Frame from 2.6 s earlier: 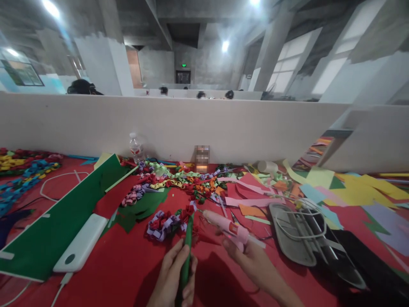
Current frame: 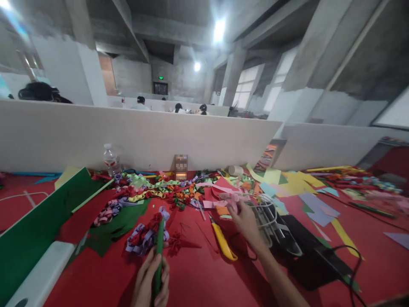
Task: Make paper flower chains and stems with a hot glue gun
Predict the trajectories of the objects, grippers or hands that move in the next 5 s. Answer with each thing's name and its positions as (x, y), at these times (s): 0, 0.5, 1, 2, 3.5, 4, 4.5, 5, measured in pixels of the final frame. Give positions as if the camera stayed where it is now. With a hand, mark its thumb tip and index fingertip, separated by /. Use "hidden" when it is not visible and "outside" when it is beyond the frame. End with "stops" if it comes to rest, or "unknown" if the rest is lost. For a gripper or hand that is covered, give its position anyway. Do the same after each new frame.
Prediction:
pink hot glue gun: (231, 201) (228, 208) (223, 208) stops
small red paper flower: hidden hidden hidden (171, 199) (163, 225) stops
left hand: (163, 252)/(167, 250) (161, 249)/(167, 250) (159, 252)/(162, 265) (158, 249)/(164, 245) (164, 250)/(167, 244) (164, 250)/(170, 249) stops
right hand: (228, 203)/(232, 208) (225, 215)/(229, 218) (201, 215)/(199, 220) (174, 202)/(174, 203) (168, 226)/(165, 227) (169, 227)/(165, 228) (171, 229)/(166, 230) (171, 231)/(164, 227)

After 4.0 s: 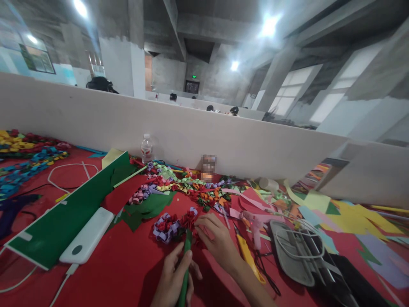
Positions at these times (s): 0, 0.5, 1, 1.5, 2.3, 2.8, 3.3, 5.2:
green flower stem with purple paper chain: (187, 235) (188, 235) (189, 236) (184, 237) (161, 85) (133, 137) (130, 191) (131, 191)
red flower stem with pink paper chain: (141, 194) (141, 194) (141, 194) (141, 194) (141, 194) (141, 194) (141, 194) (184, 39)
left hand: (193, 249)/(194, 248) (193, 249)/(195, 248) (195, 251)/(195, 246) (191, 247)/(189, 241) (112, 61)/(108, 49) (114, 119)/(114, 109) (125, 183)/(132, 178) unknown
right hand: (198, 227)/(194, 227) (199, 229)/(194, 229) (200, 232)/(193, 226) (212, 229)/(208, 218) (189, 246)/(191, 238) (172, 224)/(170, 221) (186, 255)/(178, 247) (162, 189)/(174, 169)

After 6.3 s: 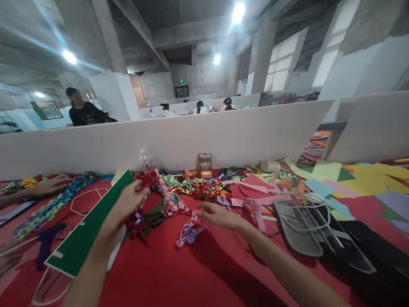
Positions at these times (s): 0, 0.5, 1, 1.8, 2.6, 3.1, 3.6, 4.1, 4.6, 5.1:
pink hot glue gun: (255, 208) (255, 208) (255, 208) (253, 206) (236, 221) (232, 223) (242, 214) (252, 205) (261, 206) (243, 204)
red flower stem with pink paper chain: (167, 198) (171, 214) (172, 216) (194, 215) (200, 224) (202, 225) (202, 225) (196, 219) (186, 214) (176, 213)
left hand: (152, 185)/(148, 182) (168, 219)/(168, 221) (174, 224)/(169, 227) (197, 216)/(200, 219) (206, 224)/(210, 229) (206, 226)/(209, 232) (205, 226)/(208, 232) (200, 221)/(203, 223) (190, 217)/(193, 217) (179, 217)/(181, 215)
right hand: (195, 212)/(195, 208) (205, 229)/(201, 227) (210, 241)/(205, 239) (250, 210)/(254, 214) (231, 229)/(234, 238) (228, 231)/(230, 238) unknown

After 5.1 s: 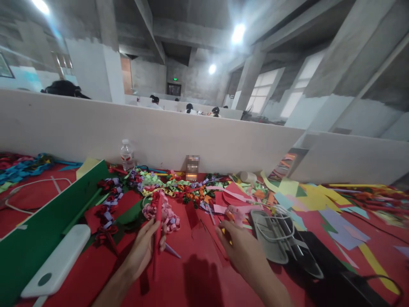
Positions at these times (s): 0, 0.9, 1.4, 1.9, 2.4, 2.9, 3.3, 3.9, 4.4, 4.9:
red flower stem with pink paper chain: (158, 217) (159, 215) (160, 215) (160, 215) (171, 226) (173, 228) stops
small red paper flower: hidden hidden (185, 193) (180, 194) (185, 213) (181, 219) (181, 220) hidden hidden hidden
left hand: (162, 223)/(164, 219) (165, 223)/(168, 221) (166, 224)/(168, 225) (166, 223)/(168, 221) (172, 233)/(172, 222) (176, 237)/(174, 226) (176, 238)/(175, 226) (179, 243)/(179, 229) (181, 244)/(184, 232) (180, 245)/(182, 231)
right hand: (219, 227)/(220, 233) (191, 184)/(190, 184) (191, 193)/(187, 195) (180, 198)/(180, 196) (187, 218)/(187, 212) (185, 224)/(183, 218) (186, 225)/(181, 220) (185, 228)/(181, 224) stops

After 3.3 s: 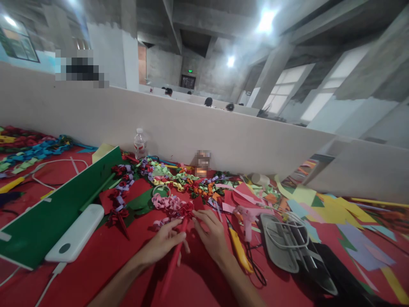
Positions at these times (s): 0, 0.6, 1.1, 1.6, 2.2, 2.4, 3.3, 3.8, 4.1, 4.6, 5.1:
red flower stem with pink paper chain: (183, 221) (184, 222) (185, 221) (185, 221) (149, 187) stops
dark red paper rectangle: (201, 210) (201, 210) (201, 210) (201, 210) (201, 210) (201, 210) (201, 210) (201, 210) (202, 217) (198, 217) (189, 224)
left hand: (186, 230)/(183, 218) (188, 235)/(187, 222) (190, 237)/(192, 225) (189, 237)/(190, 223) (143, 189)/(141, 186) (132, 190)/(133, 184) (151, 220)/(163, 210) (196, 200)/(204, 198) (196, 204)/(197, 206) (198, 210)/(200, 211) (182, 208)/(188, 211)
right hand: (196, 219)/(191, 213) (194, 221)/(191, 217) (194, 220)/(192, 218) (193, 221)/(193, 217) (213, 245)/(207, 241) (214, 250)/(208, 248) (218, 258)/(211, 261) (221, 243)/(214, 244) (222, 232)/(216, 232) (201, 221)/(201, 220) (225, 226)/(221, 230)

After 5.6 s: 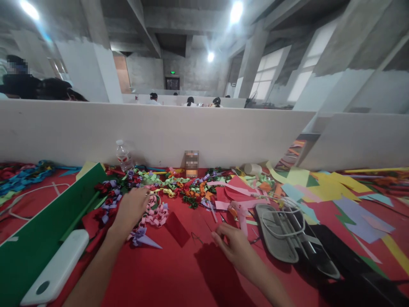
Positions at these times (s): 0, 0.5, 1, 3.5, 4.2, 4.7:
green flower stem with purple paper chain: (110, 198) (110, 198) (110, 198) (10, 46) (112, 235) (112, 227)
red flower stem with pink paper chain: (150, 210) (131, 202) (127, 185) outside (135, 234) (138, 243)
left hand: (147, 197)/(148, 196) (109, 206)/(110, 207) (101, 194)/(102, 194) outside (92, 234)/(97, 222) (120, 189)/(116, 187)
right hand: (213, 232)/(218, 244) (208, 238)/(205, 246) (196, 250)/(194, 257) (121, 112)/(128, 129) (142, 225)/(139, 190) (146, 267)/(160, 226)

